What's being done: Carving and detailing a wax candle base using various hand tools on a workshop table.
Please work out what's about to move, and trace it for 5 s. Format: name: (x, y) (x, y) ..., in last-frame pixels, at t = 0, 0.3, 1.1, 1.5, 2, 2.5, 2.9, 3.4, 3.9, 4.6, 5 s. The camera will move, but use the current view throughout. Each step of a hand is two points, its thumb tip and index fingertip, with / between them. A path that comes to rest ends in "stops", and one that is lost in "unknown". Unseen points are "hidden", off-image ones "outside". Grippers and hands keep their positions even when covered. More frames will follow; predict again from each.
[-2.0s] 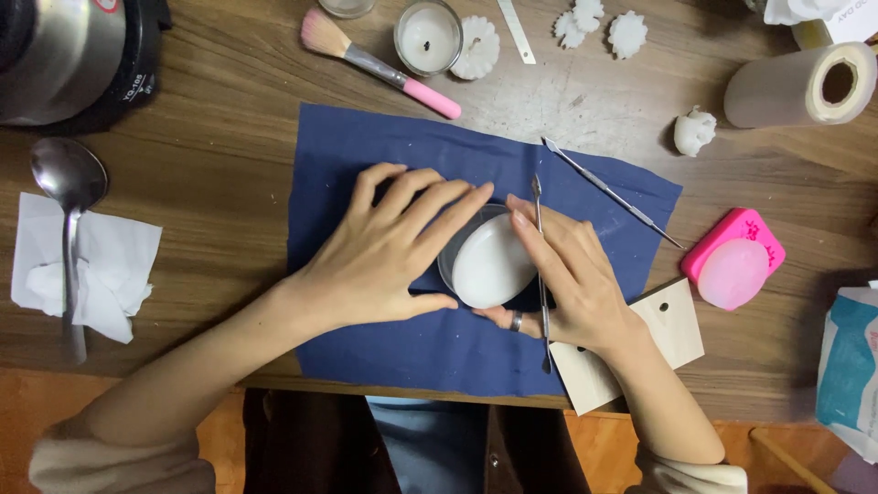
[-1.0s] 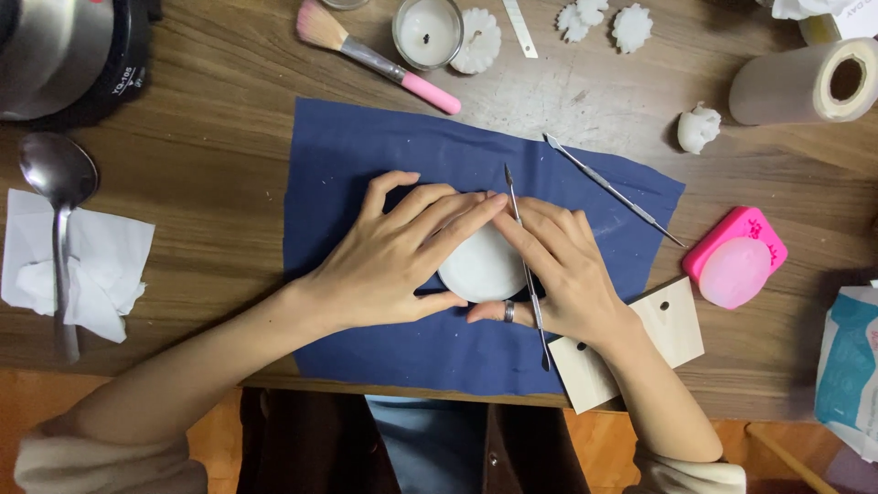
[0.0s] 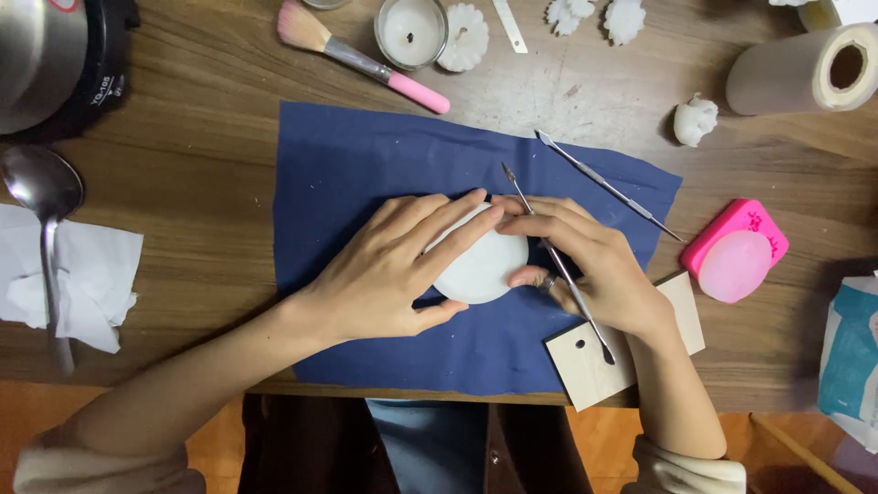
long metal carving tool with spatula end: (558, 263) (558, 263) (675, 238) (645, 295) (625, 321) (610, 326) (606, 316) (606, 312) (611, 287) stops
left hand: (461, 302)/(498, 214) (462, 304)/(492, 215) (469, 305)/(482, 204) (471, 304)/(464, 198) (473, 301)/(457, 198) (475, 301)/(458, 197) (472, 295)/(456, 196) (471, 295)/(456, 194) (471, 298)/(454, 193) stops
right hand: (509, 279)/(503, 233) (507, 288)/(499, 228) (577, 236)/(568, 243) (537, 261)/(546, 247) (528, 267)/(532, 254) (514, 262)/(527, 244) (515, 250)/(528, 245) (515, 254)/(528, 242) (507, 240)/(515, 234) stops

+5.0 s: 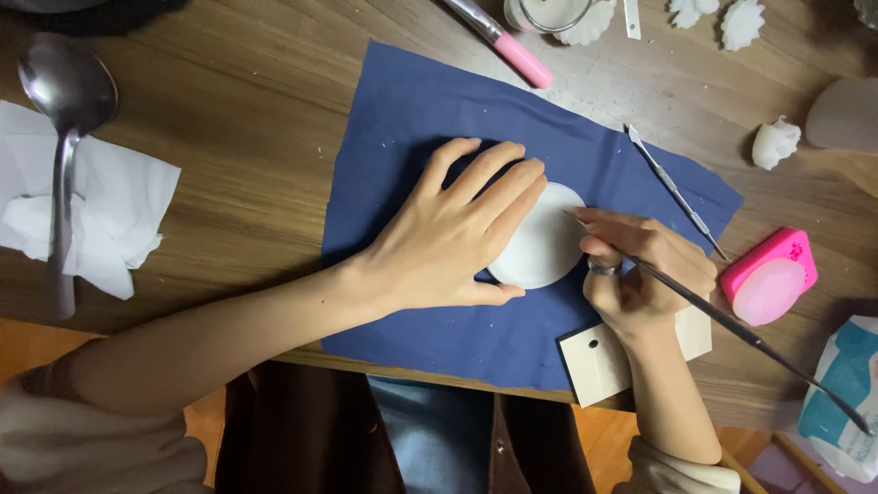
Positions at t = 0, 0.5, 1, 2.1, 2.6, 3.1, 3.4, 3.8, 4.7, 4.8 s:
long metal carving tool with spatula end: (702, 305) (701, 322) (700, 320) (697, 311) (702, 320) (700, 332) (696, 346) (700, 334) (676, 348) (676, 349)
right hand: (597, 245)/(597, 231) (610, 246)/(609, 236) (606, 248)/(609, 231) (601, 243)/(603, 228) (606, 246)/(608, 231) (609, 258)/(610, 249) (608, 266)/(605, 260) (604, 257)/(596, 262) (596, 274)/(593, 268) (594, 276)/(590, 268)

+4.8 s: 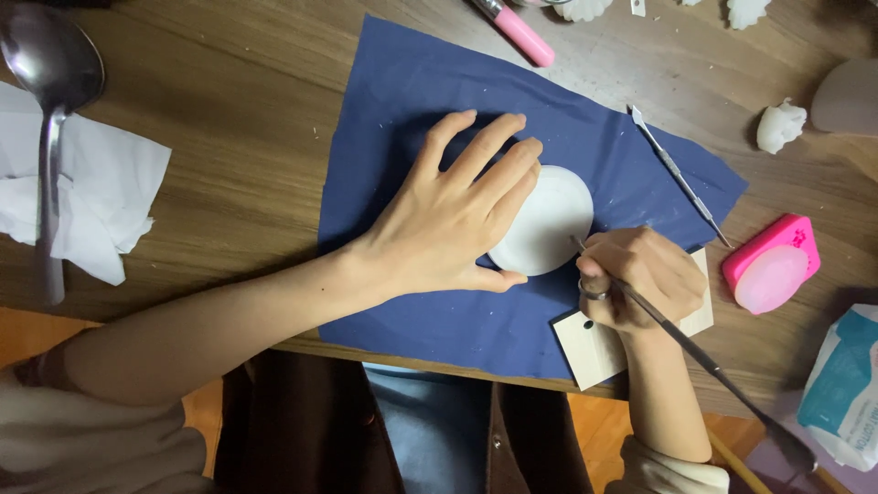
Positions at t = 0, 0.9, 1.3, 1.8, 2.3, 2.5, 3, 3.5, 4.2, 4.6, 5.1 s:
white round wax disc: (540, 221) (532, 223) (533, 223) (535, 223) (535, 225) (535, 225) (536, 226) (538, 227) (538, 236) stops
long metal carving tool with spatula end: (676, 333) (696, 312) (672, 323) (680, 316) (671, 324) (670, 320) (662, 321) (629, 320) (645, 311) (636, 325) (618, 329)
left hand: (522, 272)/(516, 165) (521, 273)/(506, 171) (521, 276)/(507, 171) (523, 275)/(508, 170) (519, 278)/(513, 170) (521, 276)/(509, 172) (522, 279)/(513, 170) (522, 278)/(523, 175) (506, 283)/(549, 186) (506, 284)/(555, 185) (511, 285)/(551, 191)
right hand: (593, 260)/(589, 254) (594, 254)/(594, 260) (589, 264)/(588, 262) (599, 258)/(598, 256) (575, 266)/(578, 284) (572, 270)/(578, 284) (563, 289)/(555, 289) (558, 305)/(549, 292) (583, 327)/(577, 308) (563, 332)/(575, 325) (579, 342)/(564, 325)

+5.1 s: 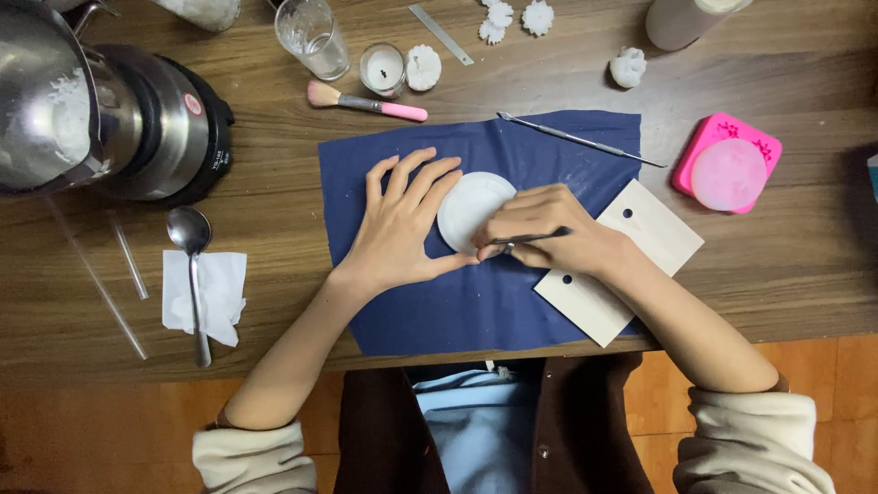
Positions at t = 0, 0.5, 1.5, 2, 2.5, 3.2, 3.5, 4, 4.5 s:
long metal carving tool with spatula end: (521, 239) (538, 235) (518, 251) (484, 249) (505, 250) (485, 202) (492, 215) (489, 200) (508, 168)
right hand: (482, 253)/(494, 256) (486, 251)/(509, 251) (474, 249)/(492, 256) (465, 234)/(482, 249) (473, 244)/(481, 254) (441, 216)/(470, 222) (447, 223)/(477, 230) (447, 216)/(470, 220) (460, 196)/(475, 199)

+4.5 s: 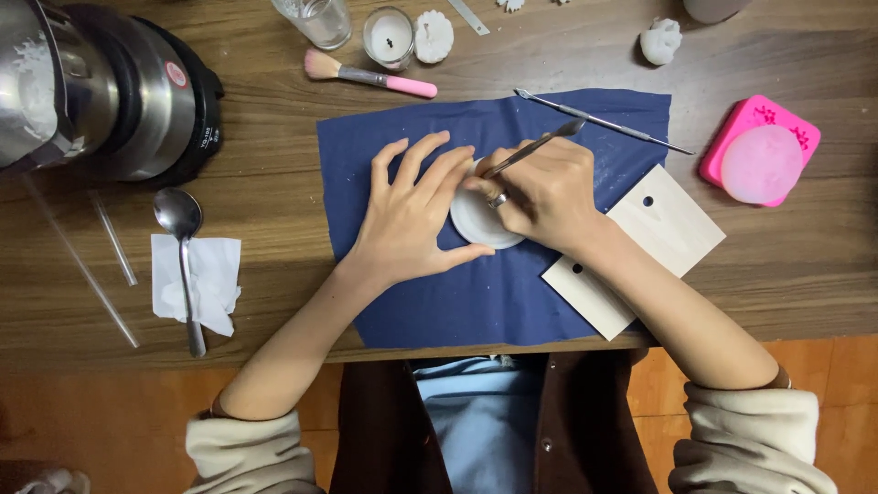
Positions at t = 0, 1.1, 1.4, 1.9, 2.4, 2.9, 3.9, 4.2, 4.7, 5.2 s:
long metal carving tool with spatula end: (524, 151) (530, 180) (510, 212) (523, 208) (513, 232) (506, 247) (525, 242) (530, 238) (533, 234) (540, 235)
right hand: (470, 181)/(486, 185) (485, 178)/(485, 182) (475, 203)/(471, 208) (479, 192)/(475, 200) (481, 204)/(470, 206) (481, 217)/(469, 213) (477, 225)/(473, 232) (468, 231)/(486, 238) (476, 236)/(499, 240) (487, 241)/(504, 243)

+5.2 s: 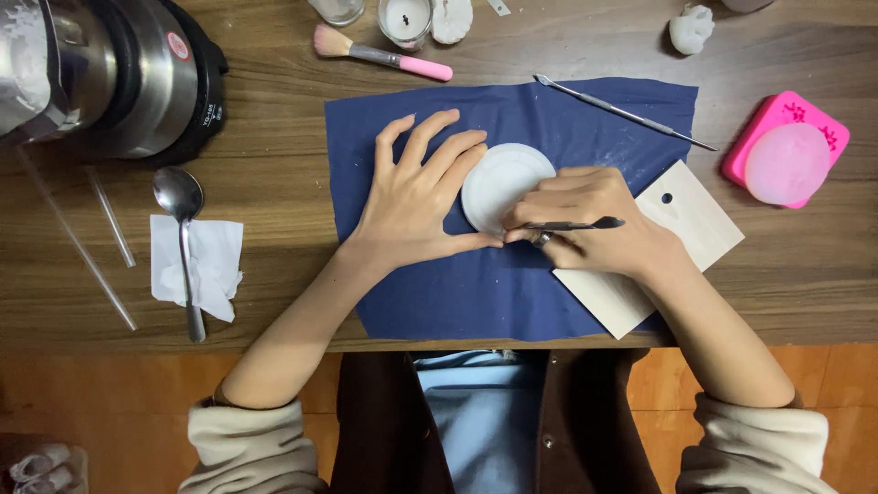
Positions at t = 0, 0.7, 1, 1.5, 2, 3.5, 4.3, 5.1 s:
long metal carving tool with spatula end: (560, 226) (586, 207) (600, 196) (619, 180) (715, 51) (596, 132) (550, 163) (610, 136)
left hand: (507, 242)/(483, 153) (507, 242)/(481, 152) (507, 242)/(482, 151) (510, 242)/(481, 150) (416, 223)/(423, 264) (530, 248)/(481, 146) (531, 236)/(484, 155) (530, 236)/(485, 154)
right hand: (504, 231)/(521, 234) (531, 222)/(524, 220) (547, 210)/(540, 213) (585, 186)/(560, 203) (654, 78)/(638, 94) (529, 169)/(518, 176) (531, 157)/(510, 170) (544, 151)/(547, 162)

